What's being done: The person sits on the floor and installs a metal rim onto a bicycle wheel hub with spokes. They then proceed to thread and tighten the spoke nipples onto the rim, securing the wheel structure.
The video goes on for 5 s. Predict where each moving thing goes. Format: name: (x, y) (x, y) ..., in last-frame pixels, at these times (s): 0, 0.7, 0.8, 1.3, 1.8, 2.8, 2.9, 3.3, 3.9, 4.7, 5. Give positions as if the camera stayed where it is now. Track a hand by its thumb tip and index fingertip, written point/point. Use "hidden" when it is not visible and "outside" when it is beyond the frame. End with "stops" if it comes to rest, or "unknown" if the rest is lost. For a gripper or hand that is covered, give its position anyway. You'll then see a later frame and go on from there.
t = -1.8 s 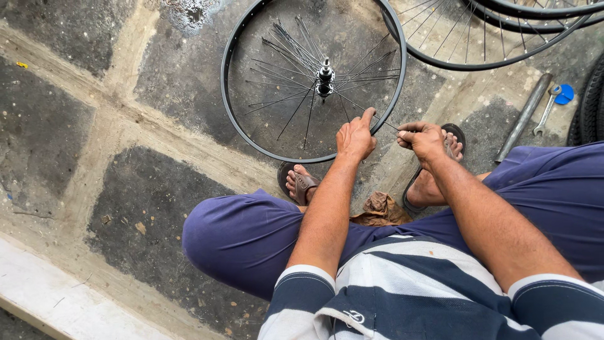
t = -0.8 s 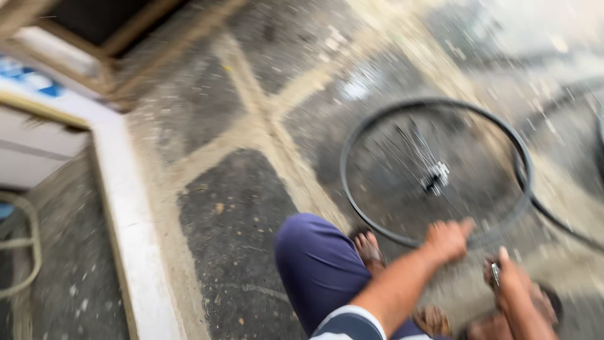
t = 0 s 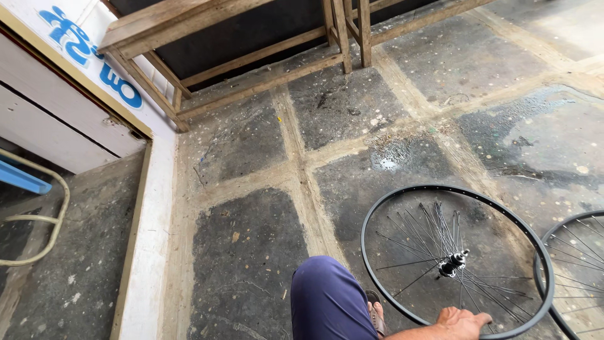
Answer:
partly laced black bicycle wheel: (456, 263) (458, 266) (454, 267) (457, 283) (441, 288) (437, 288) (437, 288) (437, 286) (445, 277) (451, 275) (451, 276)
left hand: (479, 339)/(492, 319) outside/(490, 326) outside/(489, 327) outside outside outside outside outside outside outside outside

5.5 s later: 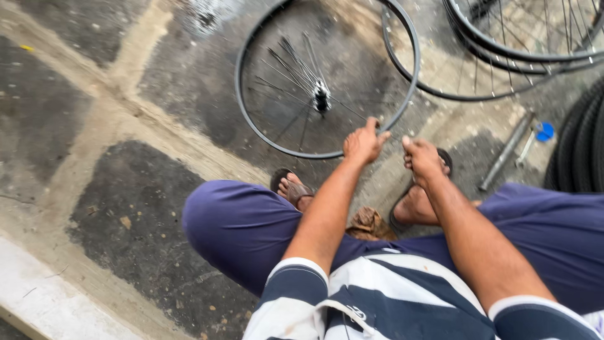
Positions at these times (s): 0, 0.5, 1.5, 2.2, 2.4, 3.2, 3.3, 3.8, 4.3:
partly laced black bicycle wheel: (325, 83) (322, 84) (321, 102) (327, 98) (330, 97) (322, 99) (319, 99) stops
handful of silver spoke nipples: (407, 149) (407, 150) hidden hidden hidden (421, 128) (425, 132) (430, 144) (406, 152)
left hand: (390, 132)/(375, 123) (387, 132)/(371, 122) (301, 107)/(301, 108) (320, 130)/(316, 130) (330, 137)/(325, 136) (375, 144)/(376, 152) (376, 143)/(376, 150) (382, 135)/(383, 142) (380, 132)/(384, 142)
right hand: (407, 136)/(406, 147) (410, 126)/(399, 141) (390, 139)/(393, 142) (393, 129)/(398, 131) (396, 125)/(401, 128) (422, 118)/(420, 114) (424, 122)/(423, 116) (428, 125)/(430, 131) (402, 137)/(402, 135)

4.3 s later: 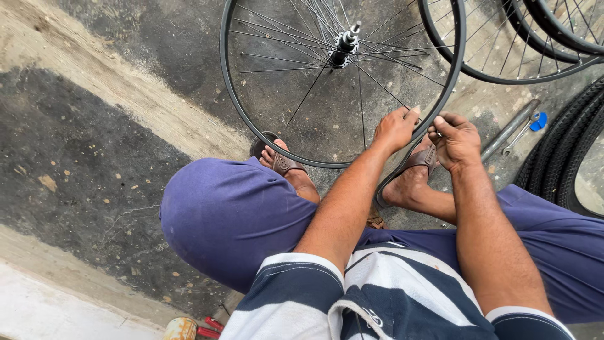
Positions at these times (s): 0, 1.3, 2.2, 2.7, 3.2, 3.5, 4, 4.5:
handful of silver spoke nipples: (439, 136) (427, 138) (427, 139) (426, 136) (425, 134) (424, 132) (431, 133) (434, 131)
right hand: (438, 119)/(438, 116) (428, 119)/(425, 121) (433, 114)/(426, 127) (432, 112)/(425, 127) (429, 114)/(426, 125) (429, 117)/(422, 111) (435, 121)/(427, 117) (442, 111)/(431, 118)

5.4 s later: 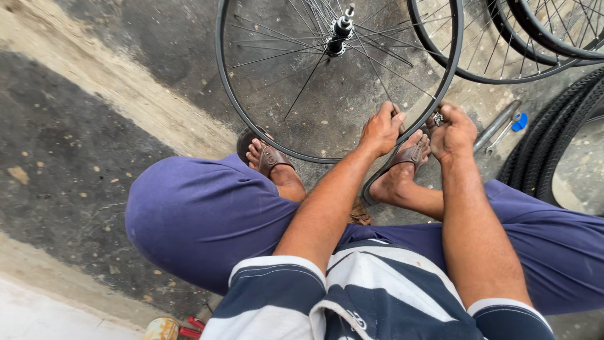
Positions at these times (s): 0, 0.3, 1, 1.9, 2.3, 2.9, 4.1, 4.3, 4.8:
handful of silver spoke nipples: (438, 119) (439, 124) (442, 136) (433, 142) (429, 142) (422, 143) hidden hidden hidden
left hand: (403, 115)/(396, 115) (410, 112)/(401, 116) (412, 111)/(404, 117) (410, 103)/(409, 111) (412, 103)/(411, 110) (413, 101)/(412, 108) (411, 98)/(409, 107) (411, 98)/(408, 108) (333, 53)/(331, 47)
right hand: (446, 106)/(443, 103) (448, 115)/(449, 109) (446, 116)/(447, 118) (435, 119)/(433, 120) (423, 127)/(423, 122) (429, 122)/(422, 128) (434, 113)/(419, 128) (432, 113)/(418, 129) (411, 118)/(413, 116)

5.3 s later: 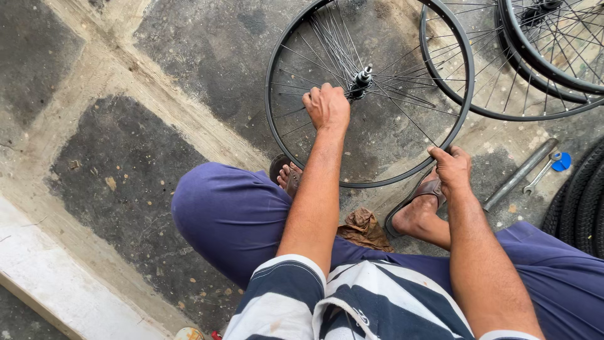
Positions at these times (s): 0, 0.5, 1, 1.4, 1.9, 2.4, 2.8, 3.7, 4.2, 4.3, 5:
partly laced black bicycle wheel: (366, 85) (365, 83) (365, 82) (367, 82) (369, 82) (369, 81) (372, 82) (385, 81) (390, 83) (388, 82) (367, 81)
left hand: (337, 92)/(337, 96) (343, 90)/(341, 93) (351, 105)/(350, 103) (353, 93)/(348, 92) (343, 79)/(345, 78) (367, 100)/(358, 97) (366, 121)/(364, 114) (377, 137)/(367, 131) (410, 156)/(405, 160) (417, 153)/(413, 157) (429, 136)/(426, 143)
right hand: (431, 148)/(435, 149) (429, 147)/(431, 149) (429, 147)/(432, 149) (429, 147)/(431, 149) (430, 148)/(433, 150) (430, 146)/(434, 148) (431, 145)/(435, 147) (445, 140)/(448, 145) (455, 140)/(455, 142) (459, 139)/(458, 141) (466, 148)/(468, 141)

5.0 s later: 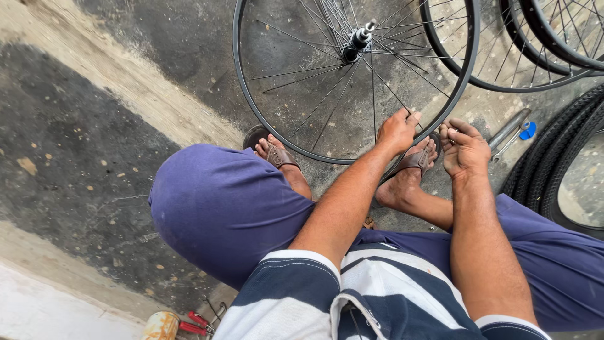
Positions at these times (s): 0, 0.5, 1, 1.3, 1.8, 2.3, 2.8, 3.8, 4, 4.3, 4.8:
partly laced black bicycle wheel: (357, 43) (357, 42) (352, 47) (353, 45) (351, 46) (353, 44) (355, 44) (350, 49) (349, 48) (349, 48) (341, 47)
handful of silver spoke nipples: hidden hidden hidden hidden hidden hidden (423, 138) (425, 136) (426, 134) (430, 132) (417, 157)
left hand: (419, 114)/(412, 121) (418, 113)/(412, 119) (416, 112)/(413, 119) (417, 111)/(413, 119) (416, 110)/(412, 118) (415, 108)/(413, 116) (413, 103)/(411, 115) (399, 126)/(389, 132) (402, 127)/(391, 132) (401, 122)/(394, 132) (405, 116)/(398, 126)
right hand: (452, 129)/(454, 121) (447, 129)/(447, 133) (430, 132)/(431, 130) (430, 130)/(429, 130) (437, 120)/(425, 134) (436, 118)/(427, 132) (440, 119)/(426, 123) (426, 116)/(424, 112) (428, 115)/(426, 112) (436, 117)/(432, 115) (418, 139)/(417, 134)

